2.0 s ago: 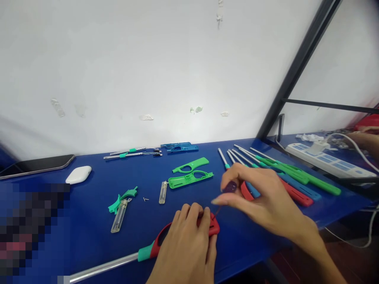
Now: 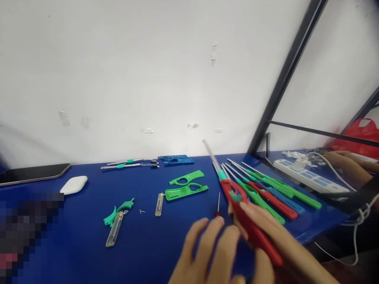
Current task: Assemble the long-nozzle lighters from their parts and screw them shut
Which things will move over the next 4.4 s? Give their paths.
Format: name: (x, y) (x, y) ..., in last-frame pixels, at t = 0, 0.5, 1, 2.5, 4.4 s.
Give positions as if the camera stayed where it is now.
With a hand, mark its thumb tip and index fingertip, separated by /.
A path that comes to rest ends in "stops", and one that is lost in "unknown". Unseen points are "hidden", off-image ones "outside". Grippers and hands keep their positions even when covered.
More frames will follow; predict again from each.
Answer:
red long-nozzle lighter: (236, 199) (258, 185) (249, 190) stops
metal nozzle tube with teal collar: (130, 161) (130, 161) (130, 161) (125, 158) (120, 191)
green open lighter shell half: (186, 191) (186, 191) (186, 191) (186, 191) (199, 208)
right hand: (246, 200)/(234, 204) (253, 185)/(257, 187) (196, 193)/(192, 185) (142, 165)/(140, 157) (186, 209)/(196, 202)

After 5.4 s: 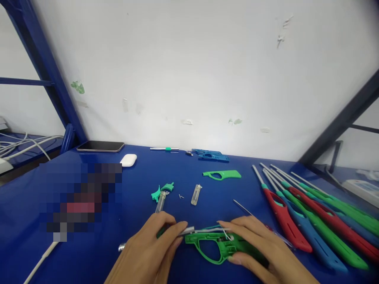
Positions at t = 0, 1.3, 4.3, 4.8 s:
metal nozzle tube with teal collar: hidden (158, 248) (166, 247) (156, 244)
green open lighter shell half: (224, 246) (226, 248) (233, 258) (234, 257)
right hand: (228, 253)/(215, 226) (229, 256)/(218, 233) (235, 260)/(237, 260) (236, 261)/(236, 258)

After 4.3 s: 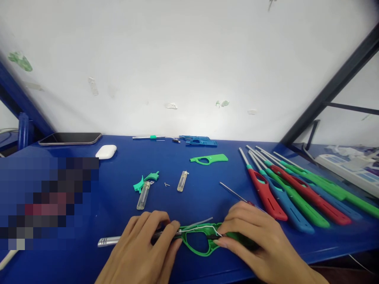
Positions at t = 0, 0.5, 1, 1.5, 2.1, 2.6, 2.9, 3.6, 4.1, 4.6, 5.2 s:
metal nozzle tube with teal collar: (151, 236) (141, 234) (139, 236) (139, 235) (139, 235) (145, 238) (145, 238) (145, 238) (130, 242) (135, 239) (137, 239)
teal plastic trigger: (139, 185) (139, 185) (139, 185) (139, 185) (139, 185) (139, 185) (139, 183) (191, 229) (193, 236) (202, 237) (206, 237)
left hand: (169, 237)/(179, 227) (182, 227)/(194, 231) (185, 226)/(195, 234) (183, 229)/(196, 228) (183, 233)/(199, 225) (141, 186)/(140, 179) (135, 184)/(138, 185) (193, 223)/(203, 215) (170, 238)/(195, 226) (183, 234)/(198, 228) (178, 240)/(202, 229)
right hand: (218, 239)/(219, 239) (219, 240)/(218, 238) (222, 240)/(218, 237) (223, 245)/(220, 246) (221, 242)/(218, 240) (224, 241)/(218, 240) (224, 241)/(217, 240) (221, 239)/(217, 238) (219, 240)/(217, 238) (221, 241)/(218, 238) (221, 243)/(218, 239)

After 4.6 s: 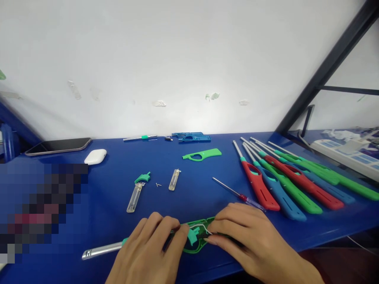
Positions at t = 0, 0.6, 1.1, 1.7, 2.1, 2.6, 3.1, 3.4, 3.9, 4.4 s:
metal nozzle tube with teal collar: (126, 243) (129, 243) (132, 240) (134, 239) (134, 239) (136, 237) stops
teal plastic trigger: (192, 235) (197, 235) (198, 233) (199, 232) (200, 232) (200, 232) (201, 233) (201, 234) (201, 231) (199, 230)
left hand: (171, 235)/(188, 227) (168, 240)/(192, 227) (171, 235)/(193, 228) (169, 234)/(194, 225) (170, 234)/(195, 226) (172, 234)/(195, 232) (167, 239)/(195, 229) (168, 238)/(195, 230) (171, 232)/(195, 225) (179, 226)/(196, 231)
right hand: (210, 238)/(207, 235) (209, 240)/(207, 236) (210, 237)/(209, 233) (215, 232)/(210, 233) (217, 232)/(209, 234) (216, 231)/(213, 238) (214, 237)/(217, 239) (212, 240)/(217, 244) (211, 233)/(215, 238) (211, 236)/(214, 238)

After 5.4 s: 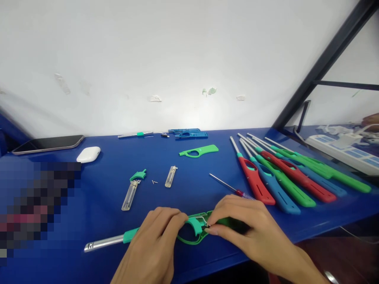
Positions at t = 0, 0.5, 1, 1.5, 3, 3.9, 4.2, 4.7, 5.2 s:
metal nozzle tube with teal collar: (131, 235) (131, 236) (131, 235) (131, 235) (133, 239) (131, 242) (133, 241) (134, 240) (131, 243)
left hand: (159, 231)/(188, 222) (162, 231)/(190, 220) (164, 229)/(189, 222) (169, 224)/(188, 223) (159, 241)/(185, 219) (159, 241)/(187, 220) (162, 239)/(185, 218) (161, 241)/(186, 220) (180, 232)/(196, 224)
right hand: (207, 231)/(207, 231) (207, 229)/(207, 229) (206, 229)/(206, 228) (205, 237)/(197, 228) (207, 230)/(201, 231) (205, 229)/(198, 225) (206, 228)/(195, 224) (218, 228)/(205, 216) (227, 227)/(211, 222)

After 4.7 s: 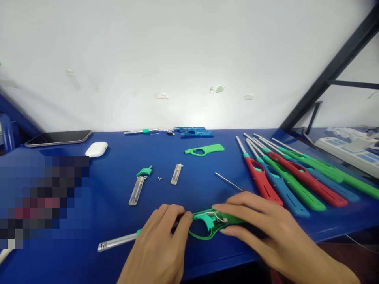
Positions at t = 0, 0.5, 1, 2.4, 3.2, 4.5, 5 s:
metal nozzle tube with teal collar: (140, 234) (138, 236) (139, 236) (149, 227) stops
left hand: (167, 236)/(191, 217) (187, 228)/(202, 221) (192, 228)/(203, 222) (151, 229)/(179, 222) unknown
right hand: (225, 226)/(211, 214) (233, 226)/(218, 221) (226, 234)/(224, 237) (222, 230)/(212, 215) (202, 152)/(195, 151) (194, 155)/(194, 151) (173, 184)/(181, 180)

